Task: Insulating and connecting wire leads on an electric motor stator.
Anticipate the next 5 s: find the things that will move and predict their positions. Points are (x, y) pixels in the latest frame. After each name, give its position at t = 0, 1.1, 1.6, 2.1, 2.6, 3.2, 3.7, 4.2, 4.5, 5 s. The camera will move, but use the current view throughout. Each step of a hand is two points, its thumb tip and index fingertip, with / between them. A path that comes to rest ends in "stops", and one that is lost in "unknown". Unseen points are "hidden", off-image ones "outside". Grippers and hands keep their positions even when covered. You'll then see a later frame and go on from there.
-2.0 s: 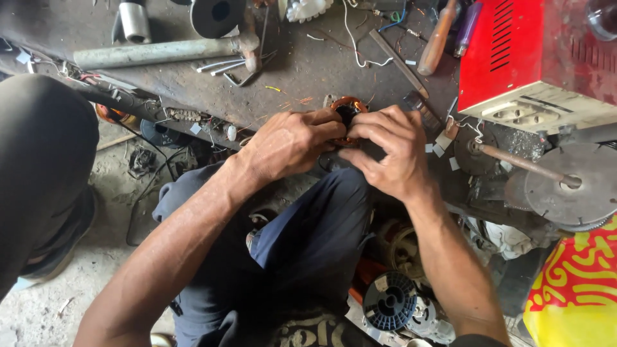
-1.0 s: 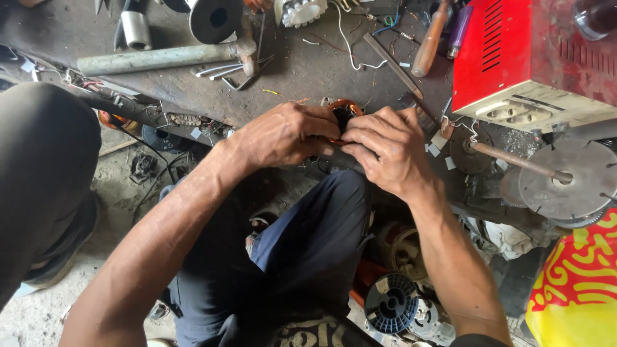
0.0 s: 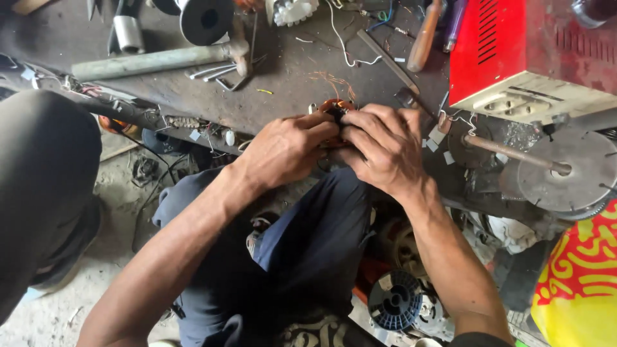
small motor stator with copper windings and wire leads: (335, 121) (338, 123) (338, 128) (318, 120) (316, 132) (322, 123) (325, 123) (341, 117) (334, 124) (347, 211)
left hand: (323, 152)/(330, 141) (326, 152)/(333, 145) (335, 161)/(334, 146) (315, 150)/(314, 142) (317, 158)/(317, 110) (326, 151)/(320, 95) (316, 155)/(322, 95) (199, 103)/(184, 61) (172, 100)/(158, 56) (160, 95)/(158, 56)
right hand: (340, 135)/(342, 132) (332, 142)/(342, 143) (337, 146)/(345, 143) (335, 132)/(331, 132) (332, 156)/(349, 118) (317, 147)/(333, 100) (320, 150)/(341, 98) (335, 145)/(342, 126) (335, 171)/(362, 80) (350, 241)/(328, 189)

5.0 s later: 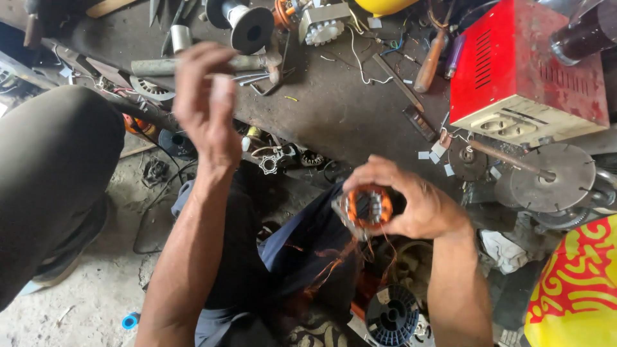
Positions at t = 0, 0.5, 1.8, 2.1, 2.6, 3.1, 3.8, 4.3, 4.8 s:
small motor stator with copper windings and wire leads: (366, 207) (341, 132) (341, 132) (341, 132) (348, 139) (347, 136) (339, 130) (335, 132) (330, 136)
left hand: (233, 85)/(236, 54) (281, 111)/(273, 83) (385, 231)/(393, 213) (374, 344)/outside (344, 153)/(360, 144) (356, 147)/(354, 151) (345, 156)/(350, 146) (354, 167)/(356, 158) (355, 243)/(380, 221)
right hand: (367, 235)/(355, 182) (379, 142)/(381, 109) (428, 223)/(406, 232) (399, 183)/(397, 182) (359, 166)/(355, 168) (370, 157)/(367, 164) (379, 150)/(373, 151) (385, 159)/(386, 141) (403, 180)/(400, 170)

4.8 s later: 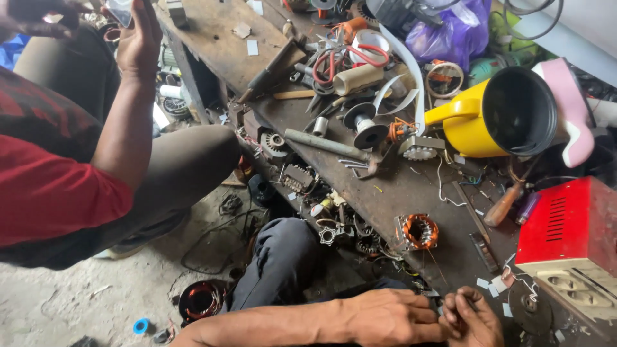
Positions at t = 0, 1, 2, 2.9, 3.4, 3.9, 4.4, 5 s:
left hand: (415, 339)/(446, 329) outside (465, 269)/(488, 266) (434, 255)/(442, 252) (450, 266)/(458, 266) (447, 264)/(453, 262) (447, 260)/(452, 260) (438, 262)/(447, 263)
right hand: (462, 303)/(462, 292) (490, 327)/(493, 314) (450, 275)/(455, 264) (473, 266)/(475, 261) (462, 281)/(465, 268) (462, 270)/(463, 268) (458, 269)/(459, 266) (479, 277)/(484, 274)

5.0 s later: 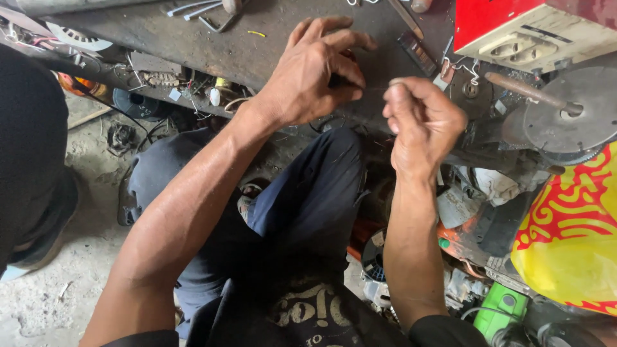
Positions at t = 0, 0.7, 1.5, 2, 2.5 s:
left hand: (347, 98)/(356, 92) (362, 22)/outside (355, 85)/(359, 76) (355, 90)/(359, 81) (348, 90)/(352, 84)
right hand: (394, 90)/(398, 83) (358, 85)/(360, 76) (370, 84)/(372, 80) (364, 88)/(369, 80) (359, 91)/(363, 87)

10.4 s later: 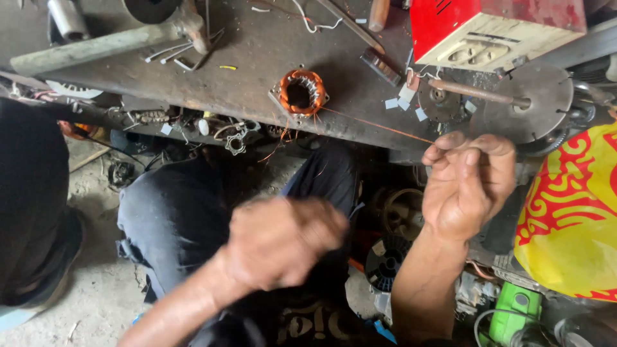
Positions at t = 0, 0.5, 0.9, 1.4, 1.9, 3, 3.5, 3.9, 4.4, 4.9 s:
small motor stator with copper windings and wire leads: (301, 94) (297, 94) (294, 93) (291, 93) (291, 95) (296, 93) (296, 93) (296, 93) (289, 93) (268, 103)
left hand: (325, 228)/(337, 216) (316, 94)/(312, 97) (340, 67)/(341, 63) (292, 116)/(280, 100) (273, 121)/(272, 94) (245, 52)/(224, 9) (292, 69)/(285, 72) unknown
right hand: (469, 154)/(482, 139) (467, 140)/(505, 118) (357, 129)/(364, 110) (357, 89)/(353, 90) (289, 115)/(290, 103) (339, 69)/(340, 69) (342, 91)/(346, 68) (312, 102)/(310, 89) (297, 98)/(293, 97) (289, 97)/(292, 92)

